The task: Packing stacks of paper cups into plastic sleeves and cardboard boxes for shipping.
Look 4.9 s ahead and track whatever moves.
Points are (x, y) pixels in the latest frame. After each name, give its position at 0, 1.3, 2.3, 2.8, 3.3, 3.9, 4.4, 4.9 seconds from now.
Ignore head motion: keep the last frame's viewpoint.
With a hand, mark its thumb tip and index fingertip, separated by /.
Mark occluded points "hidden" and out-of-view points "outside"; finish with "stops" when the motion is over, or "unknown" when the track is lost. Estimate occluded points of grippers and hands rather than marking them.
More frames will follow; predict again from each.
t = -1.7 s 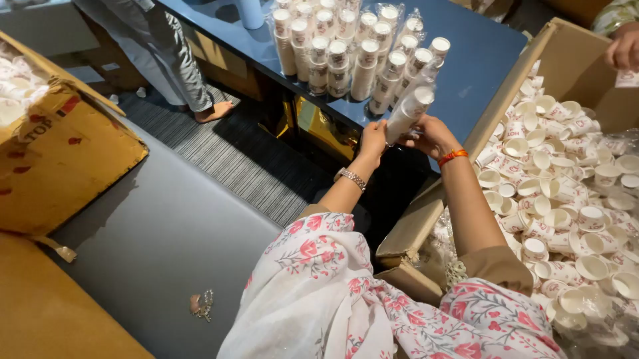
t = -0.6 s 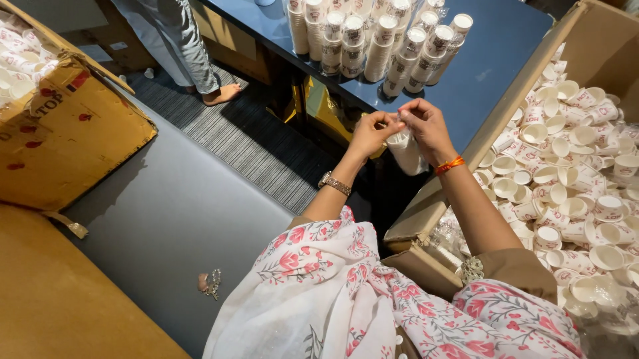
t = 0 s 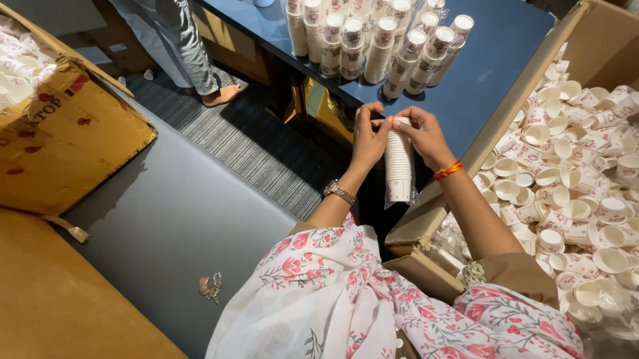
sleeved stack of paper cups: (399, 162) (415, 151) (459, 86) (494, 36) hidden hidden hidden hidden
left hand: (390, 117)/(378, 108) (396, 112)/(396, 114) (429, 95)/(410, 57) outside outside (489, 262)/(500, 248) (478, 269)/(483, 258) (491, 271)/(499, 253)
right hand: (395, 123)/(395, 120) (409, 109)/(403, 108) (411, 110)/(418, 99) (434, 187)/(433, 175) (499, 253)/(501, 230) (480, 287)/(487, 273) (502, 292)/(502, 269) (511, 267)/(518, 264)

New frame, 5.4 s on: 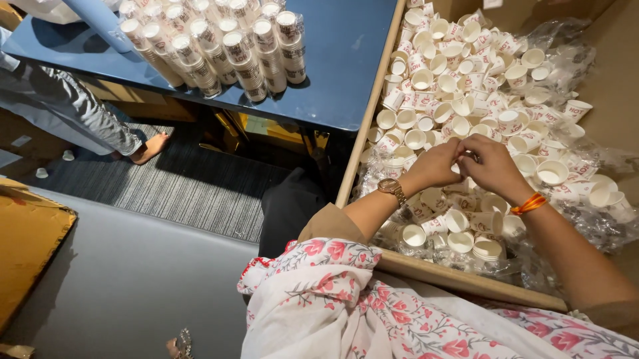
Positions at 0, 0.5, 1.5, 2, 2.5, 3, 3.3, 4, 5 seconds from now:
bare stack of nested paper cups: hidden (457, 144) (463, 156) (467, 140) (471, 156) (473, 151) (458, 137) stops
white paper cup: hidden hidden hidden (494, 172) (511, 148) hidden hidden hidden hidden
left hand: (460, 179)/(457, 153) (465, 156)/(458, 133) (449, 162)/(450, 145) (474, 154)/(460, 122) (482, 164)/(468, 137) (489, 168)/(479, 125) (474, 147)/(453, 123) (476, 150)/(453, 127) (471, 152)/(453, 128)
right hand: (460, 164)/(458, 158) (468, 152)/(470, 138) (455, 199)/(450, 175) (476, 147)/(463, 125) (515, 115)/(509, 116) (483, 129)/(482, 115) (457, 162)/(452, 146) (416, 208)/(417, 188) (461, 174)/(467, 156)

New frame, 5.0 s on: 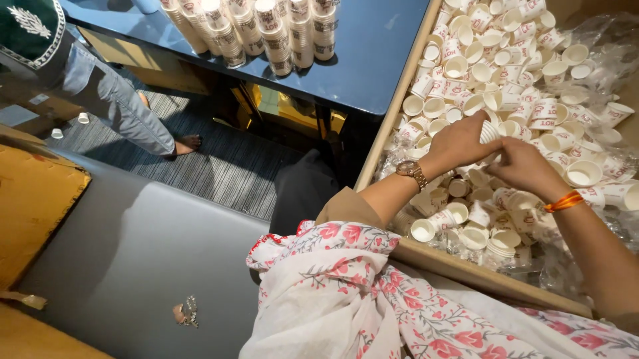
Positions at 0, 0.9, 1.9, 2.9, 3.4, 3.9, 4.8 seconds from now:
left hand: (501, 148)/(483, 120) (499, 144)/(484, 117) (491, 149)/(475, 129) (514, 148)/(508, 110) (500, 141)/(493, 105) (500, 133)/(486, 101) (498, 140)/(486, 110)
right hand: (485, 170)/(493, 152) (496, 149)/(503, 110) (478, 193)/(469, 184) (513, 126)/(508, 118) (507, 125)/(492, 124) (489, 140)/(474, 142) (448, 206)/(437, 184)

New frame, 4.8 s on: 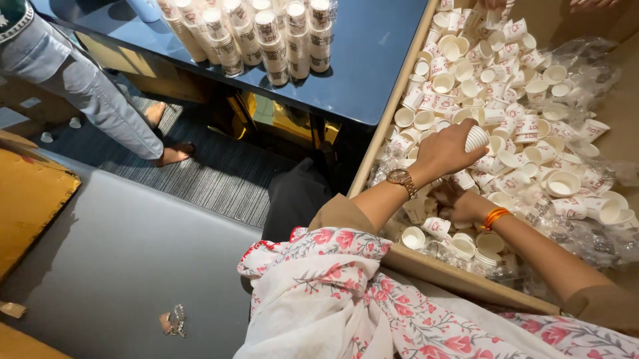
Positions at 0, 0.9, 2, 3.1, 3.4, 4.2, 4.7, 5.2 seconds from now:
bare stack of nested paper cups: (475, 140) (477, 148) (474, 165) (466, 186) (448, 133) (431, 131) (444, 134) (460, 155)
handful of paper cups: hidden hidden hidden hidden hidden hidden (476, 105) (493, 146)
left hand: (485, 151)/(473, 122) (487, 159)/(477, 130) (479, 174)/(485, 142) (468, 201)/(491, 161) (466, 141)/(452, 117) (435, 149)/(438, 126) (448, 148)/(443, 120) (462, 174)/(470, 134)
right hand: (439, 215)/(428, 194) (433, 209)/(434, 185) (476, 182)/(478, 168) (475, 197)/(471, 193) (472, 144)/(466, 140) (416, 73)/(428, 45) (466, 119)/(475, 93) (485, 159)/(485, 131)

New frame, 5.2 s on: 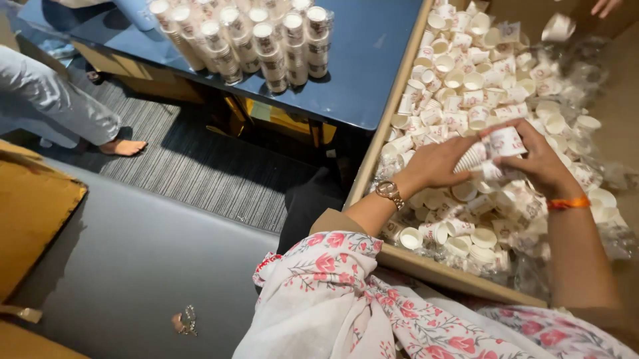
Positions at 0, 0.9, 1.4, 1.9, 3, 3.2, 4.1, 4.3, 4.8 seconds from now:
bare stack of nested paper cups: (469, 158) (451, 144) (454, 147) (448, 130) (454, 137) (446, 134) (453, 138) (473, 161) (471, 142)
handful of paper cups: (502, 150) (486, 155) (490, 156) (469, 159) hidden hidden hidden hidden hidden
left hand: (472, 176)/(478, 136) (457, 160)/(450, 124) (456, 167)/(463, 126) (450, 150)/(438, 120) (465, 153)/(455, 115) (459, 146)/(444, 111) (458, 155)/(451, 117) (468, 179)/(473, 129) (479, 160)/(470, 123)
right hand: (495, 162)/(494, 134) (488, 135)/(487, 113) (468, 143)/(452, 128) (471, 128)/(462, 129) (479, 131)/(477, 123) (432, 187)/(428, 174) (492, 130)/(509, 124) (516, 118)/(520, 115) (544, 104)/(530, 110)

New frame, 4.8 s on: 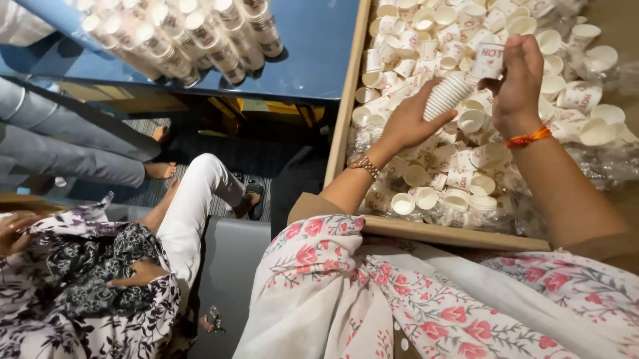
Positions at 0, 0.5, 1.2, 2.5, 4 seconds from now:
bare stack of nested paper cups: (445, 98) (417, 69) (405, 65) (423, 63) (309, 52)
left hand: (456, 116)/(441, 78) (433, 80)/(408, 55) (424, 71)/(392, 55) (434, 85)/(414, 40) (340, 110)/(338, 100)
right hand: (511, 40)/(499, 49) (465, 62)/(452, 66) (422, 126)/(422, 99) (515, 46)/(507, 42) (376, 168)/(363, 151)

